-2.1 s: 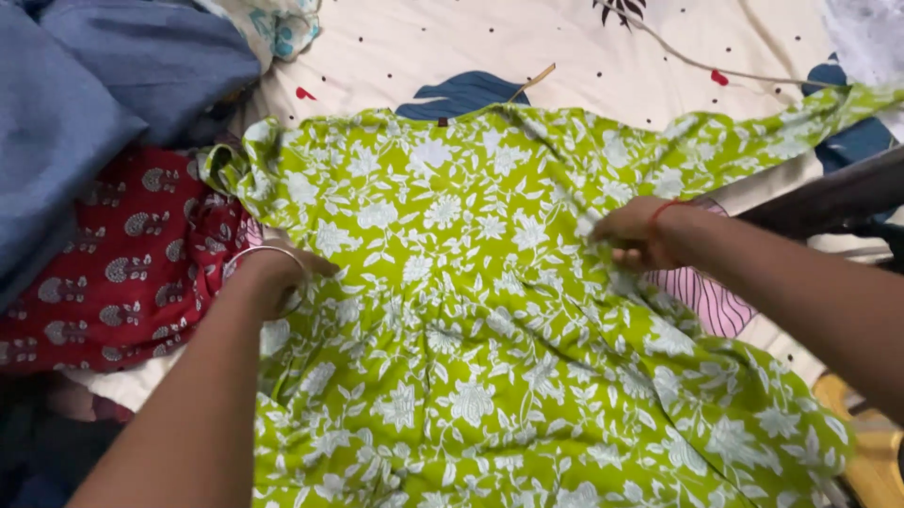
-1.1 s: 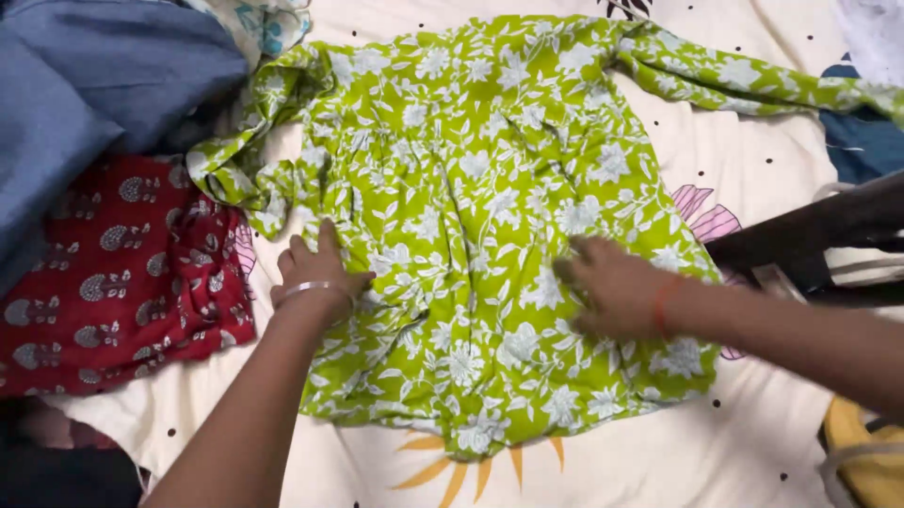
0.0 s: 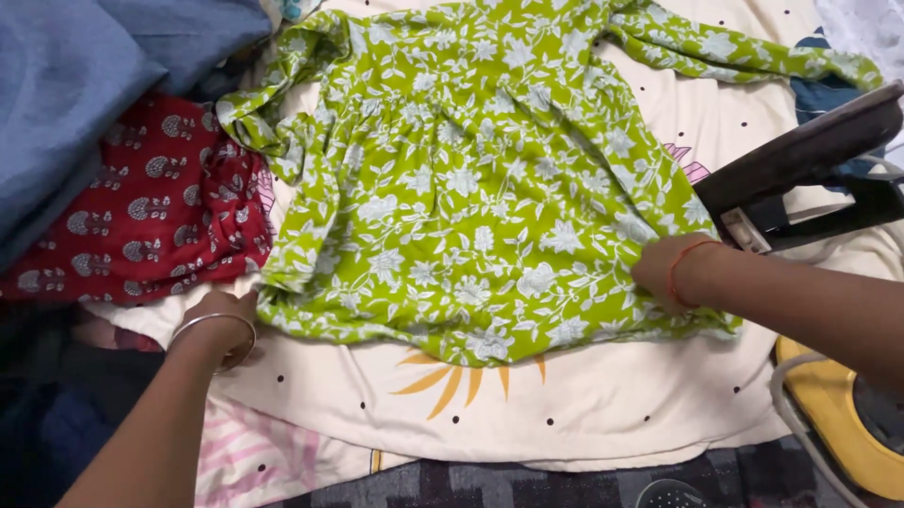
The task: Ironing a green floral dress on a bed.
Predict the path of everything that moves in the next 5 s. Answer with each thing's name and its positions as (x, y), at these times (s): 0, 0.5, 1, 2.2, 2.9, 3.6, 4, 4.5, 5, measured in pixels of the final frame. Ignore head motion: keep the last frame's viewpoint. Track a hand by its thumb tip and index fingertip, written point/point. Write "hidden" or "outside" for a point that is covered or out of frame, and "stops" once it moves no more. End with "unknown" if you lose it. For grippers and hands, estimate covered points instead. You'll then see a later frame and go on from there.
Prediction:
green floral dress: (473, 176) (474, 172) (481, 169) (476, 166) (472, 149) (469, 156) (475, 154) (485, 151) (472, 106)
left hand: (253, 285)/(239, 309) (358, 285)/(374, 259) (454, 364)/(454, 324) (421, 257)/(419, 229) (334, 210)/(323, 194) (298, 220)/(284, 221) (326, 205)/(298, 233) (325, 284)/(310, 317) (427, 191)/(426, 136)
right hand: (673, 302)/(659, 291) (536, 324)/(533, 310) (532, 342)/(527, 322) (491, 253)/(508, 232) (599, 191)/(593, 178) (578, 167)/(575, 183) (584, 222)/(611, 220) (597, 235)/(598, 234) (504, 133)/(526, 64)

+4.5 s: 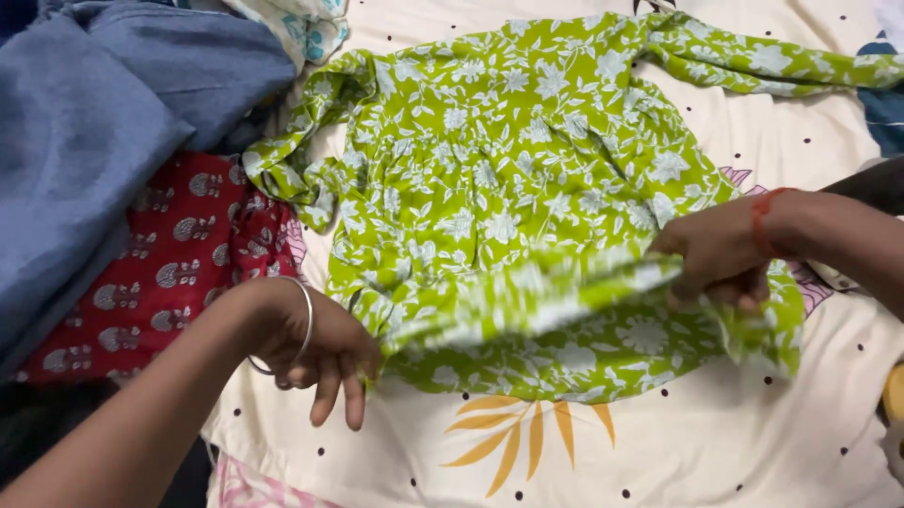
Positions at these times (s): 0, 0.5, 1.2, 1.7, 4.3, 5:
green floral dress: (537, 205) (516, 155) (525, 177) (518, 193) (519, 224) (514, 226)
black clothes iron: (864, 190) (864, 190) (864, 190) (864, 190) (860, 199) (780, 331)
left hand: (376, 358)/(363, 396) (472, 246)/(468, 188) (506, 350)/(523, 326) (448, 400)/(462, 388) (355, 314)/(323, 285) (348, 298)/(350, 309)
right hand: (665, 286)/(664, 283) (551, 181)/(570, 107) (553, 377)/(524, 355) (582, 355)/(614, 323) (883, 190)/(870, 184) (762, 265)/(768, 250)

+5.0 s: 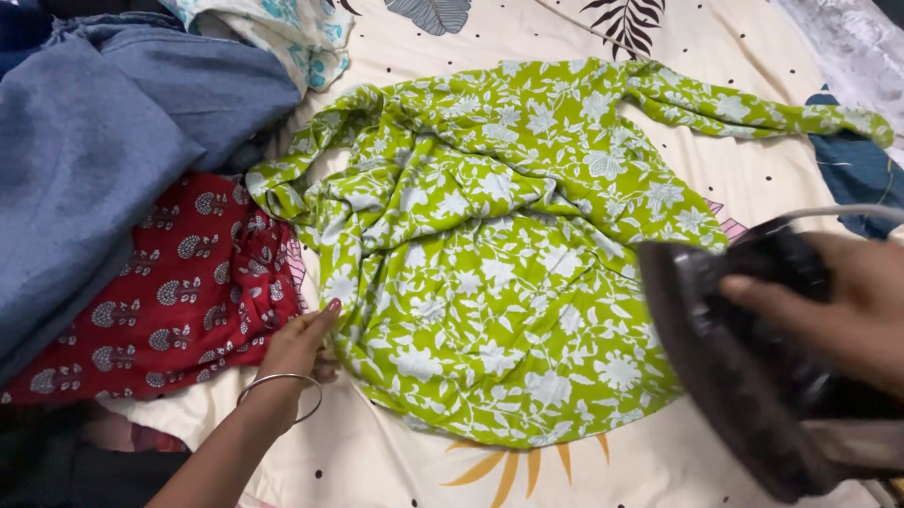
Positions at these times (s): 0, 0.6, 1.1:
black clothes iron: (749, 353) (537, 353) (511, 350)
left hand: (336, 312)/(337, 324) (345, 327)/(344, 327) (348, 297)/(325, 292)
right hand: (731, 291)/(737, 278) (489, 306)/(532, 310) (498, 317)/(531, 316)

